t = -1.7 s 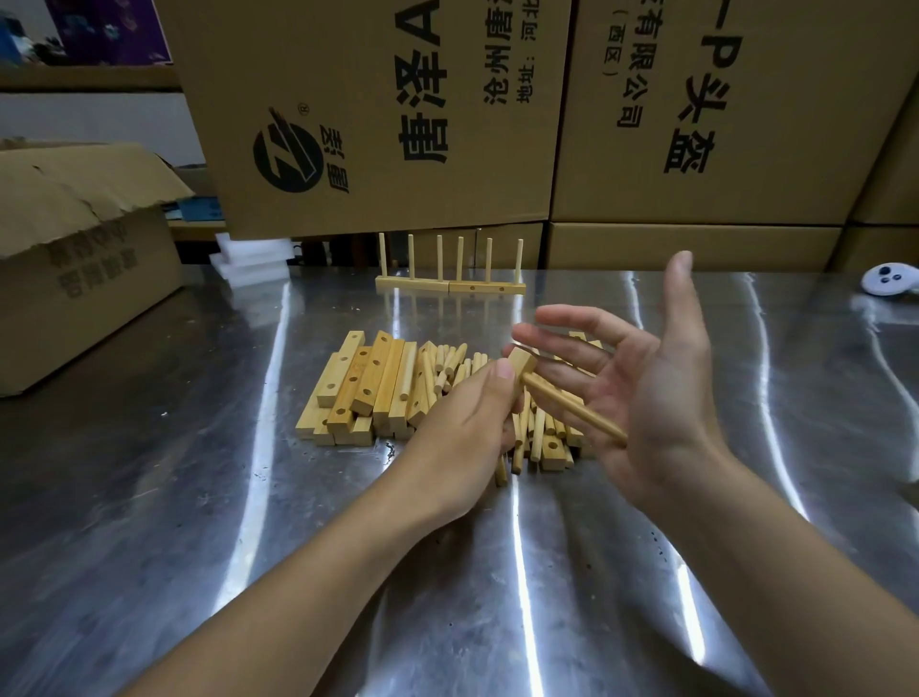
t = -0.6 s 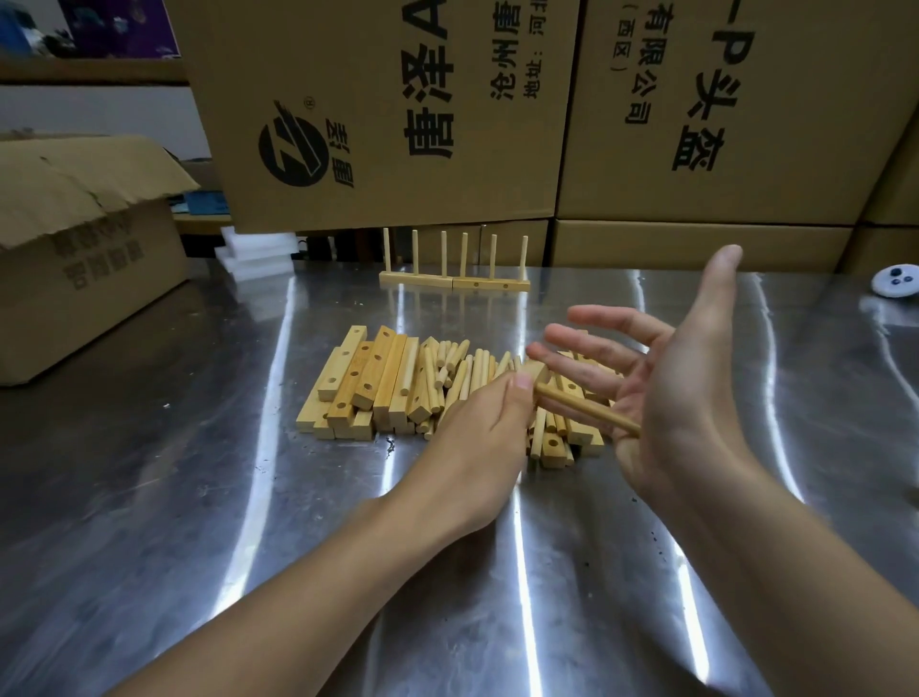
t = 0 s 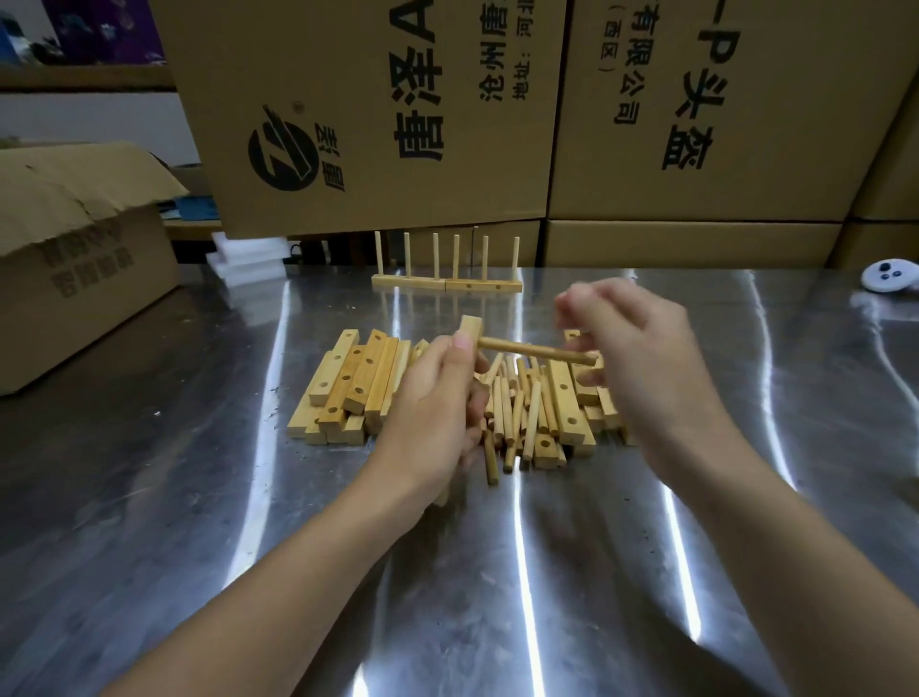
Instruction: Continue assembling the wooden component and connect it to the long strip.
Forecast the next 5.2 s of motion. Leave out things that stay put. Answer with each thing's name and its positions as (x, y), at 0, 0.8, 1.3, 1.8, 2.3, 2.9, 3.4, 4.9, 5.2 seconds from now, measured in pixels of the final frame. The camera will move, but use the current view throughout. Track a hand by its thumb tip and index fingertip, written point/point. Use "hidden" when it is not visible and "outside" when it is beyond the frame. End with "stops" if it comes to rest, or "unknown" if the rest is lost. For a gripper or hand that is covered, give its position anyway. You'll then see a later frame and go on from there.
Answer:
three-hole wooden block: (462, 359) (470, 384) (480, 391) (491, 387) (488, 385) (483, 384) (475, 383) (493, 388) (486, 381)
darker wooden dowel: (537, 351) (514, 364) (539, 377) (550, 374) (549, 382) (550, 379) (540, 372) (553, 382) (555, 361)
left hand: (465, 332)/(487, 373) (500, 421)/(509, 345) (499, 437)/(519, 334) (504, 450)/(527, 366) (514, 450)/(526, 370) (507, 430)/(522, 343) (508, 420)/(511, 320) (501, 439)/(531, 372) (524, 396)/(539, 362)
right hand: (579, 285)/(551, 312) (507, 368)/(517, 390) (509, 367)/(522, 407) (512, 366)/(526, 410) (510, 371)/(518, 410) (508, 365)/(512, 406) (505, 359)/(502, 397) (515, 368)/(523, 412) (511, 349)/(533, 385)

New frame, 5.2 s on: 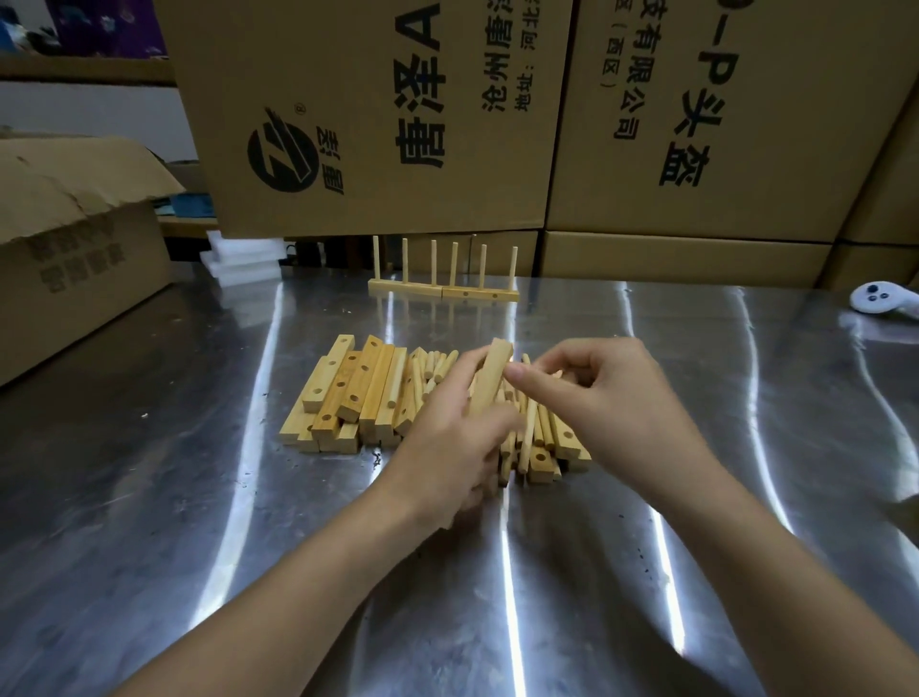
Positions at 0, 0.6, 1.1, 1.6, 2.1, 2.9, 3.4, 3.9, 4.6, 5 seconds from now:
three-hole wooden block: (484, 394) (451, 423) (444, 401) (450, 363) (468, 343) (483, 346) (460, 440) (450, 432) (475, 438) (469, 437)
darker wooden dowel: (554, 375) (510, 360) (522, 363) (522, 369) (530, 365) (501, 360) (521, 370) (533, 365) (548, 370) (503, 368)
left hand: (523, 409)/(538, 376) (452, 327)/(462, 427) (434, 309)/(458, 412) (444, 344)/(463, 406) (463, 315)/(494, 379) (474, 321)/(520, 366) (470, 341)/(497, 382) (464, 312)/(479, 416) (467, 315)/(473, 440) (466, 313)/(469, 440)
right hand: (511, 362)/(531, 399) (523, 326)/(554, 409) (490, 342)/(533, 408) (481, 347)/(516, 416) (498, 343)/(519, 409) (500, 336)/(528, 412) (535, 326)/(519, 347) (501, 356)/(506, 395) (512, 363)/(536, 413) (502, 360)/(528, 413)

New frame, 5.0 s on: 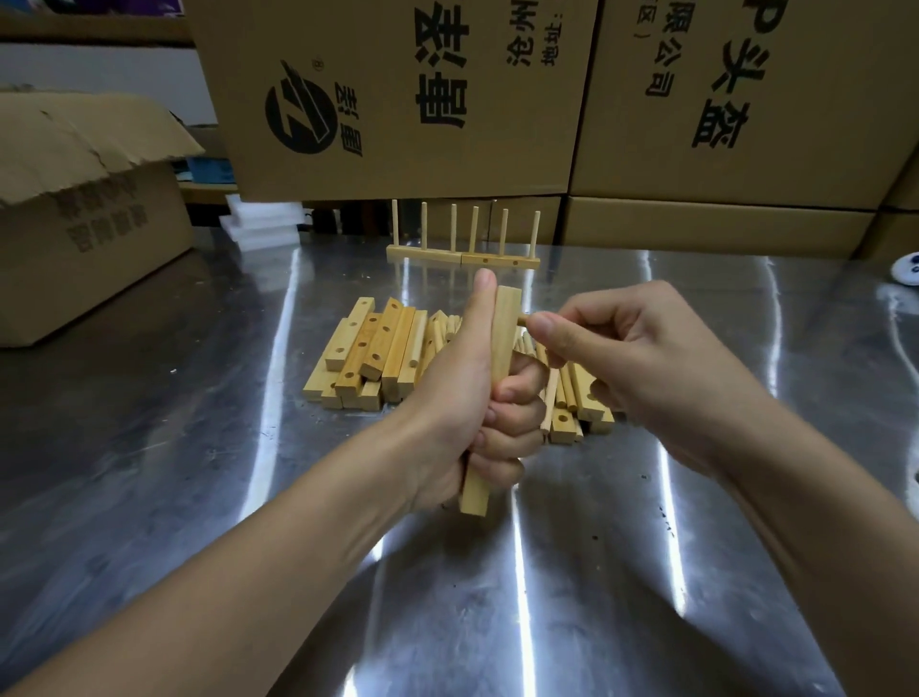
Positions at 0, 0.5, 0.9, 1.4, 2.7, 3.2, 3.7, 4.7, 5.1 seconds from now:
three-hole wooden block: (495, 391) (518, 346) (556, 424) (546, 422) (533, 366) (523, 379) (513, 358) (514, 357) (457, 369)
darker wooden dowel: (531, 322) (568, 299) (612, 371) (575, 406) (602, 374) (592, 379) (592, 364) (581, 360) (487, 279)
left hand: (495, 265)/(496, 394) (508, 261)/(523, 397) (639, 460)/(533, 422) (583, 428)/(544, 444) (523, 419)/(531, 408) (522, 422)/(525, 408) (513, 403)/(516, 395) (511, 406)/(519, 393) (476, 311)/(473, 329)
right hand: (532, 313)/(556, 368) (607, 258)/(566, 270) (617, 211)/(648, 275) (512, 315)/(582, 386) (774, 196)/(580, 265) (723, 219)/(561, 285) (699, 228)/(524, 287) (660, 253)/(553, 308) (632, 279)/(604, 312)

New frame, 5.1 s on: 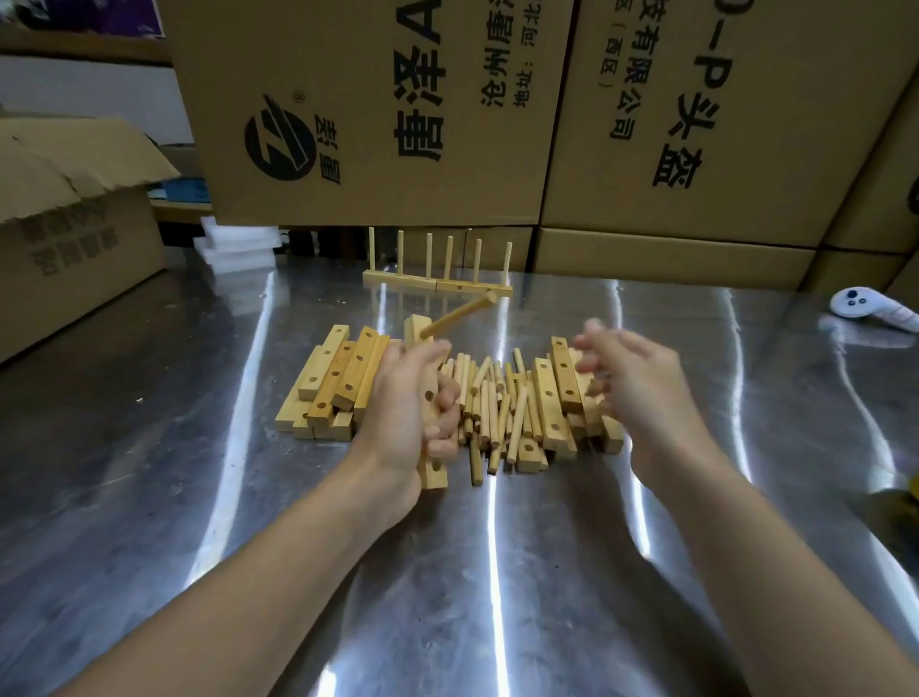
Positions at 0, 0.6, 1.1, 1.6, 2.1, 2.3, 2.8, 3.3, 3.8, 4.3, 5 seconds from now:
three-hole wooden block: (428, 401) (424, 408) (424, 408) (426, 402) (431, 405) (428, 403) (424, 394) (423, 392) (426, 402) (397, 388) (397, 390)
darker wooden dowel: (458, 315) (430, 319) (436, 318) (431, 310) (456, 315) (451, 315) (474, 317) (477, 319) (468, 317) (397, 295) (398, 295)
pale wooden dowel: (518, 424) (515, 415) (512, 410) (494, 356) (472, 368) (463, 377) (466, 380) (476, 386) (467, 381) (413, 332) (413, 334)
left hand: (447, 345)/(445, 362) (422, 355)/(441, 366) (423, 353)/(442, 368) (421, 343)/(446, 361) (426, 341)/(456, 364) (421, 341)/(449, 366) (420, 331)/(441, 348) (424, 329)/(437, 349) (419, 335)/(445, 357) (388, 337)/(418, 350) (386, 336)/(421, 345)
right hand: (592, 317)/(567, 347) (494, 430)/(517, 369) (491, 438)/(508, 360) (550, 314)/(511, 354) (525, 333)/(486, 358) (513, 342)/(478, 365) (504, 360)/(479, 374) (472, 397)/(477, 389) (504, 330)/(482, 371) (481, 458)/(487, 397) (517, 358)/(518, 357)

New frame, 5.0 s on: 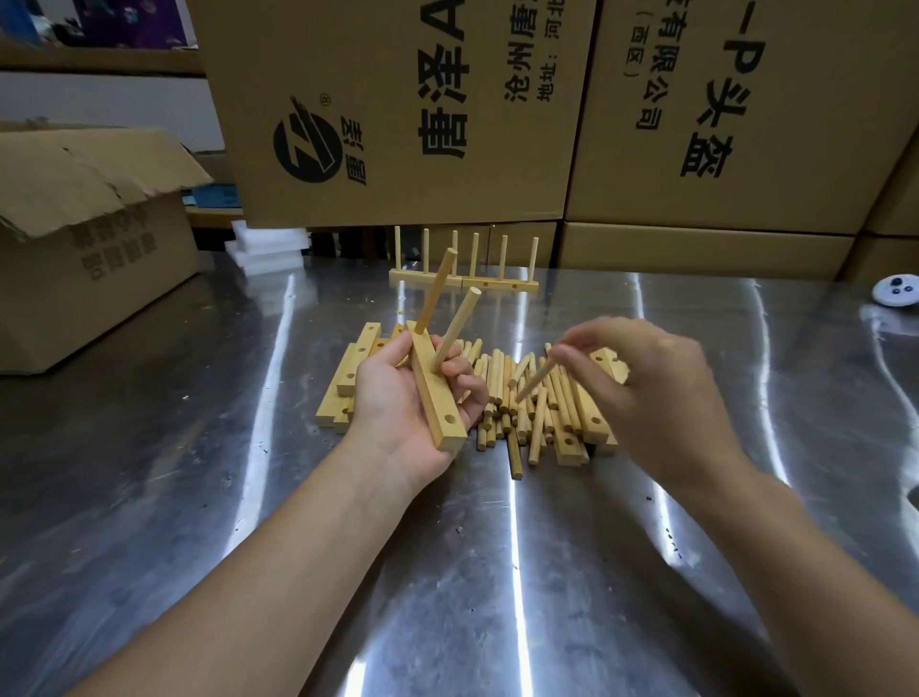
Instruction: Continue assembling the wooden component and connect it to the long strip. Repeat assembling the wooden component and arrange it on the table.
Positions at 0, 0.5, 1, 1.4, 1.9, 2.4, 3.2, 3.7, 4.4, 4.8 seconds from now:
three-hole wooden block: (435, 385) (438, 385) (437, 389) (433, 382) (416, 379) (423, 377) (568, 260) hidden hidden hidden
darker wooden dowel: (435, 290) (444, 288) (440, 293) (446, 289) (433, 286) (439, 283) (536, 203) hidden hidden hidden
pale wooden dowel: (455, 328) (464, 331) (462, 334) (469, 336) (461, 341) (466, 340) (582, 213) hidden hidden hidden
pale wooden dowel: (537, 378) (493, 387) (490, 388) (490, 395) (483, 403) (492, 403) (636, 220) hidden hidden hidden
left hand: (423, 332)/(458, 340) (424, 326)/(457, 334) (419, 332)/(450, 341) (416, 324)/(444, 336) (395, 319)/(425, 330) (400, 317)/(430, 330) (518, 345)/(531, 361) unknown
right hand: (558, 351)/(558, 350) (538, 344)/(529, 348) (538, 350)/(528, 353) (527, 356)/(523, 363) (518, 362)/(528, 388) (511, 363)/(541, 406) (614, 268)/(611, 289) unknown

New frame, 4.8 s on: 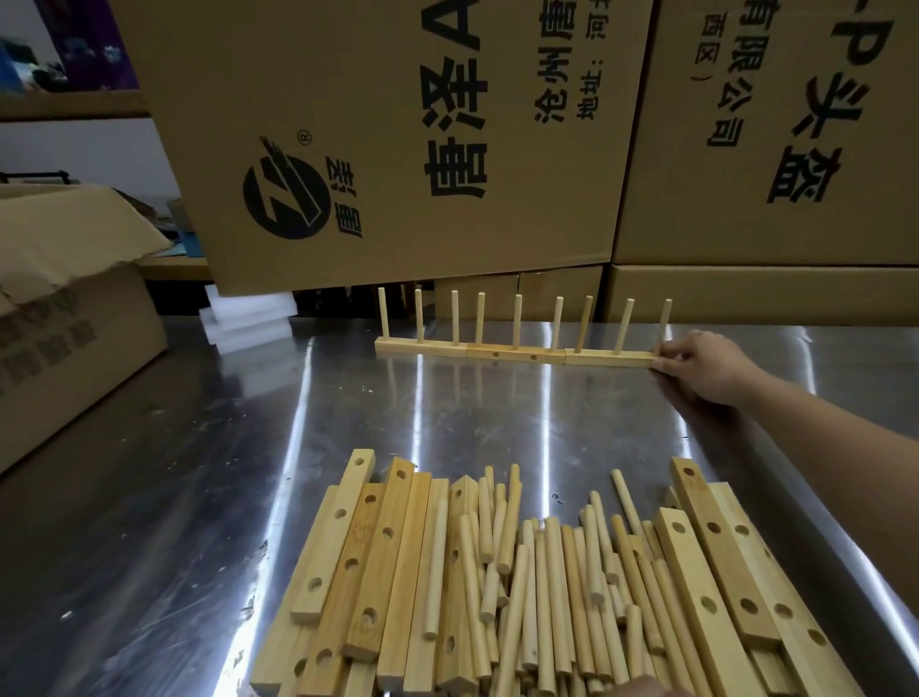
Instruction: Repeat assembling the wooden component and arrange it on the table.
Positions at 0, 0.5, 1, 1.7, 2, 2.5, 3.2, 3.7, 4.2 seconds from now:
three-peg wooden rack: (419, 351) (392, 351) (362, 352) stops
three-peg wooden rack with knots: (516, 357) (489, 357) (460, 357) stops
pale three-hole wooden block: (333, 533) (333, 533) (333, 533) (333, 533) (333, 533) (327, 517) (430, 497) (449, 508) (510, 567)
wooden dowel: hidden hidden hidden hidden hidden (580, 544) (571, 543) (533, 589) (565, 695)

